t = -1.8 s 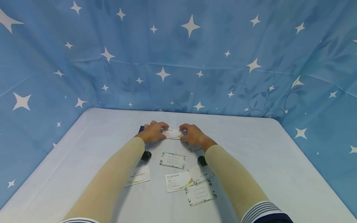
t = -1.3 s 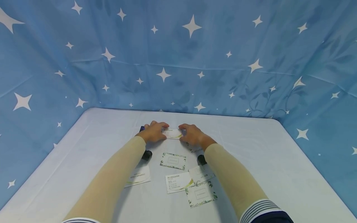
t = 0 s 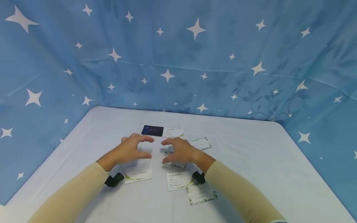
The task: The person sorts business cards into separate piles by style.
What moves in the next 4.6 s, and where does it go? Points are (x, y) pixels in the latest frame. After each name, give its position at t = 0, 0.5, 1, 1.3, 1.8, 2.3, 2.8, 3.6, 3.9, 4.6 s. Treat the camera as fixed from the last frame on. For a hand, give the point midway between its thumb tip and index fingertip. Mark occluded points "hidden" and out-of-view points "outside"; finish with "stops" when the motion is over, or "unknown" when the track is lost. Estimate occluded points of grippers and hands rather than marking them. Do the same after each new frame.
white business card with yellow-green swoosh: (138, 173) (138, 172) (143, 166) (150, 160) (166, 143) (174, 133) stops
left hand: (155, 149) (143, 167) (142, 169) (146, 161) (164, 143) (173, 133) (172, 132) (172, 132) (172, 131) (178, 136)
right hand: (163, 153) (146, 171) (151, 166) (158, 159) (175, 143) (182, 133) (182, 133) (182, 132) (182, 132) (183, 138)

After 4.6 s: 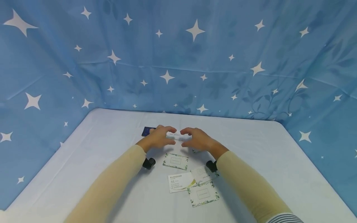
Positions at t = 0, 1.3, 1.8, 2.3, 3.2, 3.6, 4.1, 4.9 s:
white business card with yellow-green swoosh: (182, 182) (181, 180) (179, 178) (179, 178) (176, 136) stops
left hand: (179, 137) (178, 183) (173, 180) (172, 178) (172, 135) (171, 131) stops
right hand: (184, 139) (191, 181) (189, 181) (188, 180) (186, 137) (184, 132) stops

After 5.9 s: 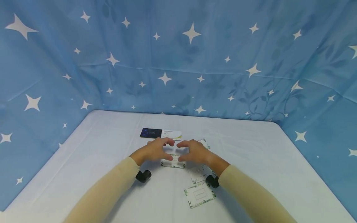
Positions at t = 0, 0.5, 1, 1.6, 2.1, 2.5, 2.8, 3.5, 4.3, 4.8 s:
leaf-bordered business card: (173, 161) (174, 161) (175, 161) (189, 138) (193, 135) stops
left hand: (177, 151) (171, 161) (172, 161) (186, 137) (191, 134) (192, 135) (192, 136) (192, 136) (195, 144) (195, 150)
right hand: (180, 152) (184, 163) (185, 161) (200, 138) (204, 134) (204, 135) (204, 136) (203, 136) (208, 143) (209, 148)

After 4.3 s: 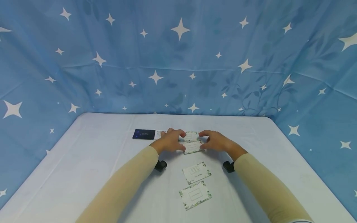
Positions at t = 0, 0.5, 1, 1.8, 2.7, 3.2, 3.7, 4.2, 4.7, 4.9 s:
leaf-bordered business card: (192, 147) (193, 148) (192, 149) (189, 147) (187, 135) stops
left hand: (188, 143) (189, 150) (189, 150) (186, 146) (184, 135) (184, 135) (187, 136) (193, 151) (192, 168) (191, 169)
right hand: (202, 141) (203, 146) (203, 149) (200, 144) (198, 134) (197, 135) (199, 135) (197, 154) (204, 168) (205, 169)

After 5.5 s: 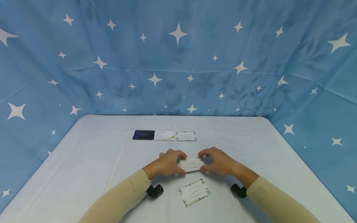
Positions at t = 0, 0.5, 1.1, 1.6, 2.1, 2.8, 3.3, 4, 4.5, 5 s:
leaf-bordered business card: (192, 164) (190, 154) (187, 135) stops
leaf-bordered business card: (194, 193) (194, 193) (194, 193) (194, 193) (194, 193) (194, 193) (194, 193) (192, 185) (191, 184) (190, 173)
left hand: (189, 167) (186, 155) (184, 135) (183, 136) (182, 136) (185, 142) (189, 159) (187, 173) stops
right hand: (202, 163) (201, 154) (197, 135) (196, 135) (196, 136) (195, 142) (195, 157) (198, 181) (200, 181) (201, 174)

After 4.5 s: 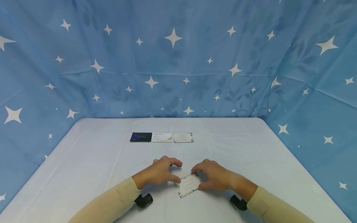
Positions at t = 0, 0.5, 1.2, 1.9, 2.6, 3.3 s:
leaf-bordered business card: (189, 185) (187, 174) (186, 150) (182, 137) stops
left hand: (185, 175) (184, 176) (182, 151) (180, 136) stops
right hand: (197, 181) (198, 174) (196, 150) (192, 135) stops

